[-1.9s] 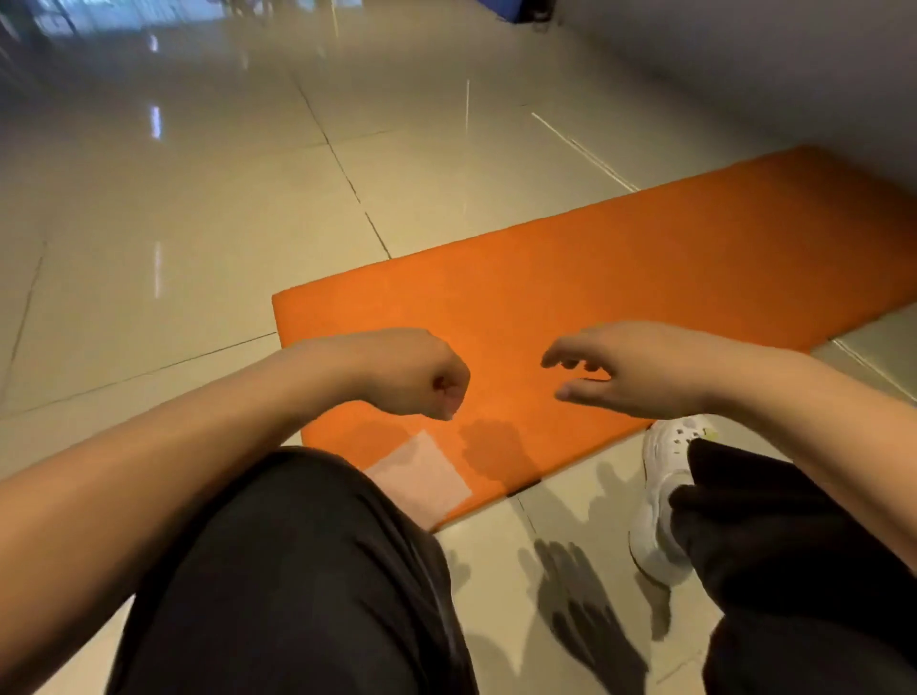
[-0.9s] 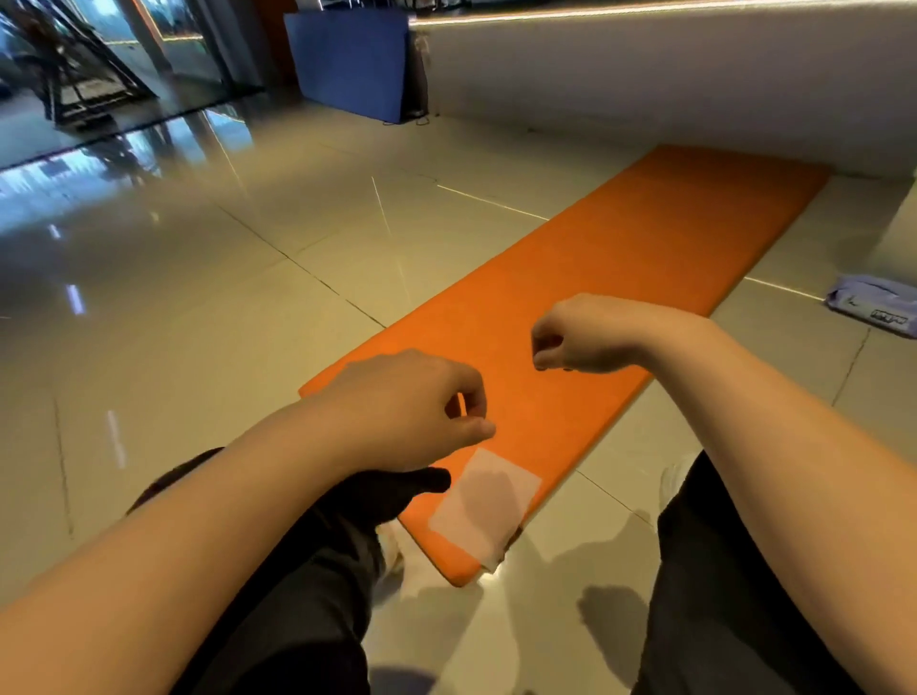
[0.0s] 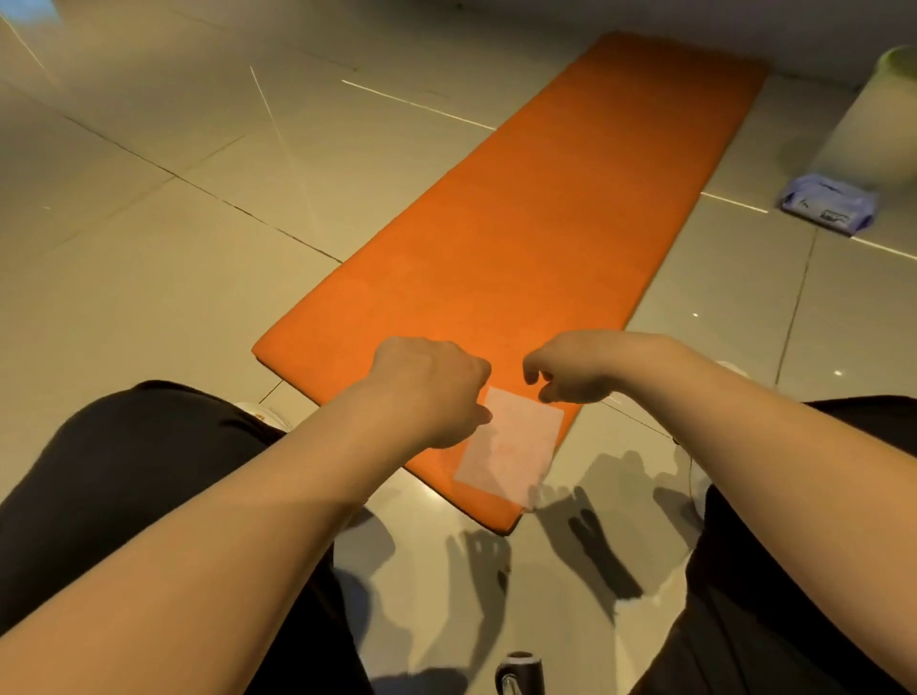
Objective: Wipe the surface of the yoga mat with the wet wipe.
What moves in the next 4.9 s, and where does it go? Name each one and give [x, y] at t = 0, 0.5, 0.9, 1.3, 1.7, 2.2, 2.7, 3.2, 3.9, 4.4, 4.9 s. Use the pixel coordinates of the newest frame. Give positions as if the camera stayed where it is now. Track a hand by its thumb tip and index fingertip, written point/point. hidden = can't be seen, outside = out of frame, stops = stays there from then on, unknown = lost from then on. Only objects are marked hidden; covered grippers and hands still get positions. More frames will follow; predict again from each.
white wet wipe: [510, 446] [510, 446] [510, 446] [512, 450] [525, 431] [551, 396] [553, 390] [552, 386] [507, 462] [557, 357] [481, 482]
left hand: [490, 403]/[473, 376] [413, 431]/[413, 400] [424, 455]/[430, 428] [429, 399]/[421, 374] [434, 398]/[422, 378] [432, 394]/[420, 373] stops
right hand: [535, 393]/[527, 375] [510, 449]/[520, 437] [509, 482]/[526, 471] [482, 436]/[497, 428] [496, 404]/[517, 387] [518, 387]/[536, 372] [537, 396]/[537, 395] [532, 401]/[528, 398] [483, 429]/[513, 417] [534, 353]/[542, 332] [459, 485]/[446, 465]

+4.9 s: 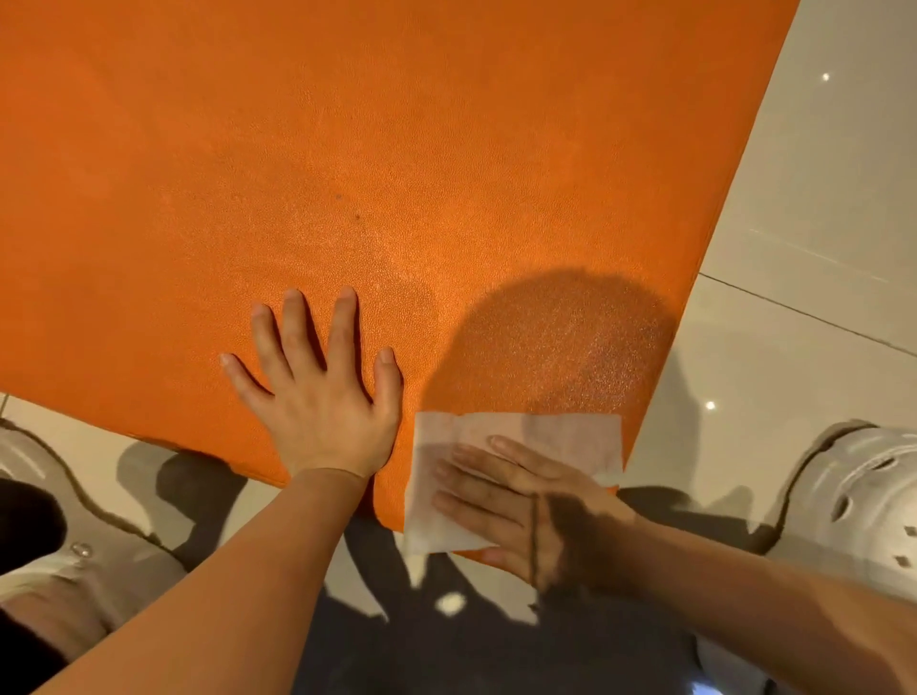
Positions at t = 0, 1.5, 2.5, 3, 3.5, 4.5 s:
white wet wipe: [509, 476] [594, 224] [381, 418] [487, 171] [333, 391] [239, 401]
left hand: [377, 345]/[338, 291] [374, 339]/[340, 284] [200, 413]/[214, 359] [200, 401]/[213, 351] [208, 407]/[212, 352] [231, 384]/[239, 339]
right hand: [483, 540]/[443, 481] [544, 225]/[572, 150] [347, 456]/[342, 385] [420, 226]/[454, 135] [292, 473]/[271, 403] [225, 386]/[245, 371]

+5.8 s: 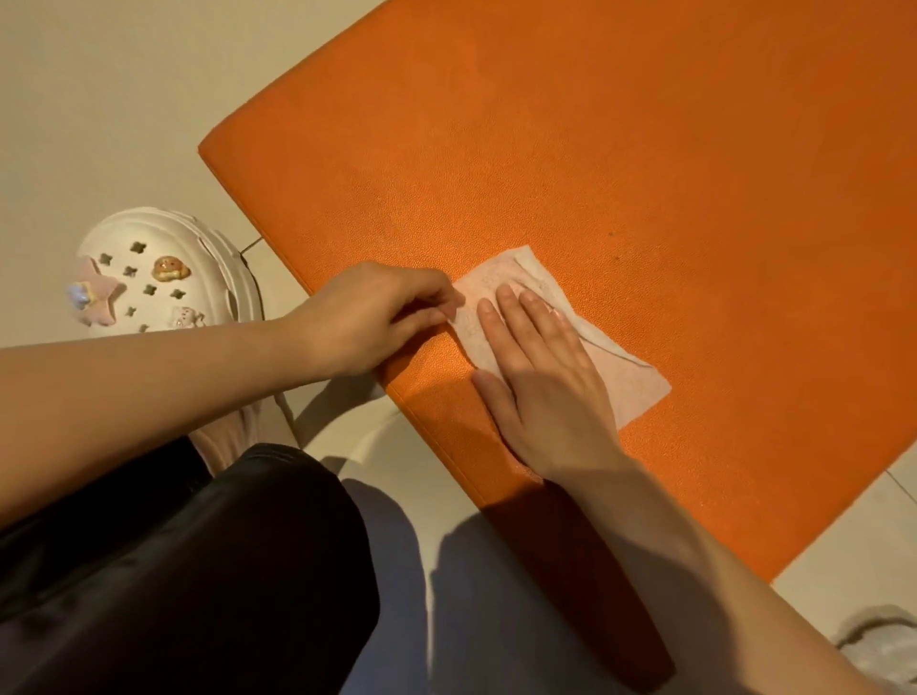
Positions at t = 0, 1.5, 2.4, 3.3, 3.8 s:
white wet wipe: [552, 341] [426, 343] [430, 384] [385, 284] [651, 78]
left hand: [452, 315]/[453, 313] [356, 237]/[361, 237] [366, 278]/[351, 234] [304, 165]/[285, 117] [281, 165]/[254, 88]
right hand: [470, 367]/[489, 299] [362, 391]/[350, 333] [376, 439]/[375, 383] [316, 322]/[325, 281] [602, 70]/[636, 39]

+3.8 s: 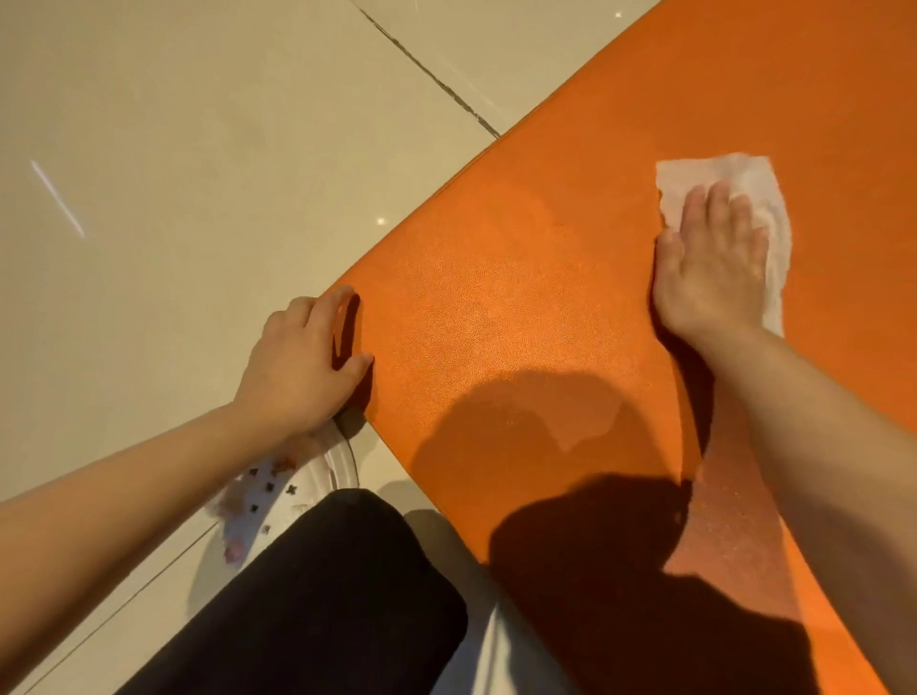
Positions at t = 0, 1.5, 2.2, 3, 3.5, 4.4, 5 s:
white wet wipe: [726, 236] [477, 200] [390, 322] [370, 332] [459, 438] [452, 404] [439, 264]
left hand: [369, 353]/[343, 283] [293, 294]/[306, 278] [283, 309]/[295, 296] [280, 403]/[287, 377] [273, 411]/[272, 374] [224, 409]/[241, 384] [273, 381]/[285, 361]
right hand: [674, 232]/[706, 193] [427, 219]/[428, 178] [326, 352]/[325, 304] [307, 373]/[301, 325] [394, 487]/[384, 439] [395, 466]/[380, 420] [391, 284]/[378, 238]

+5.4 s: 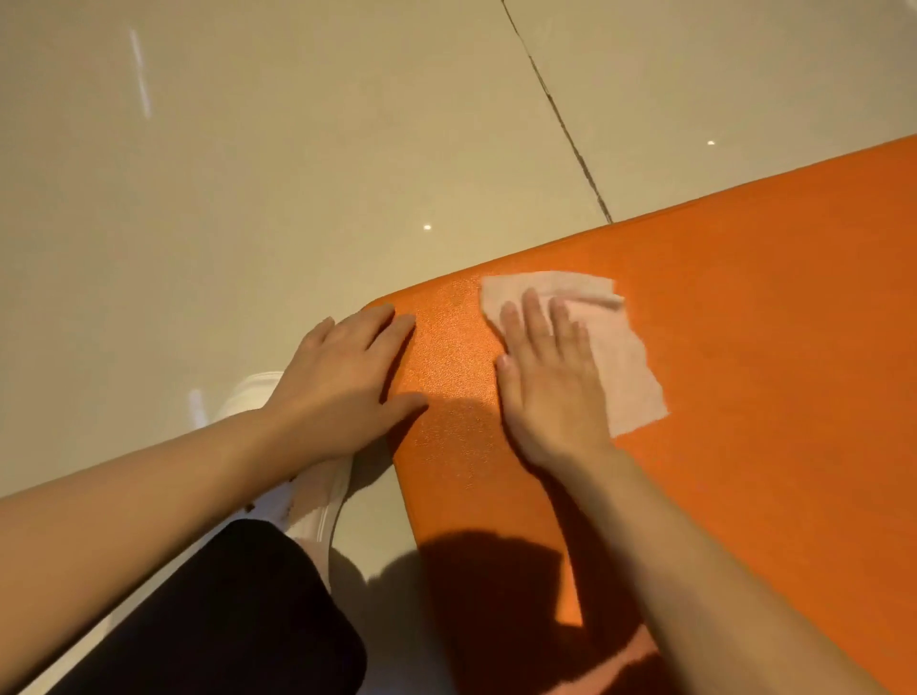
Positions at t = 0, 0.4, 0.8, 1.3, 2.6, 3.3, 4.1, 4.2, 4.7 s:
white wet wipe: [576, 351] [660, 253] [834, 402] [469, 351] [790, 399] [489, 544] [612, 628] [527, 667] outside
left hand: [438, 391]/[407, 314] [453, 448]/[412, 301] [445, 447]/[414, 302] [414, 431]/[390, 326] [442, 503]/[420, 426] [466, 514]/[471, 434] [498, 600]/[511, 497] [505, 614]/[520, 513] [480, 663]/[516, 574]
right hand: [505, 353]/[512, 300] [616, 241]/[624, 206] [781, 388]/[798, 350] [397, 371]/[395, 316] [733, 396]/[748, 351] [427, 594]/[427, 543] [538, 638]/[550, 565] outside/[462, 626] [906, 620]/outside

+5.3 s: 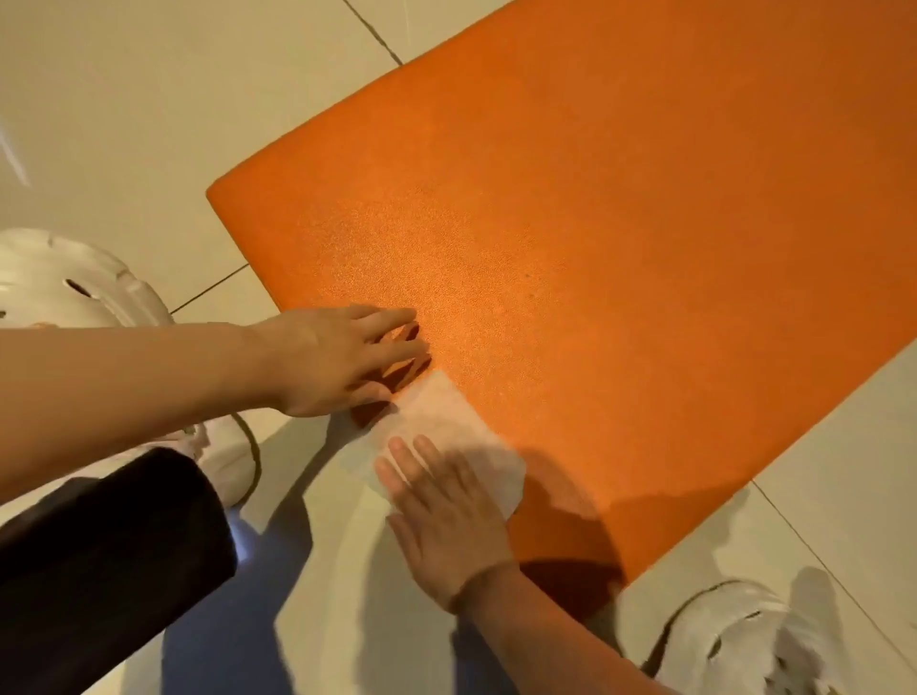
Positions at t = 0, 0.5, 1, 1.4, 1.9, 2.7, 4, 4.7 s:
white wet wipe: [434, 456] [765, 363] [539, 537] [779, 414] [562, 616] outside [812, 590] outside
left hand: [411, 390]/[434, 334] [449, 498]/[426, 440] [455, 495]/[433, 441] [466, 529]/[435, 445] [447, 549]/[446, 486] outside [770, 525]/[792, 542] outside
right hand: [398, 512]/[392, 463] [703, 350]/[728, 319] [495, 560]/[500, 508] [721, 409]/[748, 376] [512, 639]/[497, 606] outside [827, 548]/[840, 563] outside

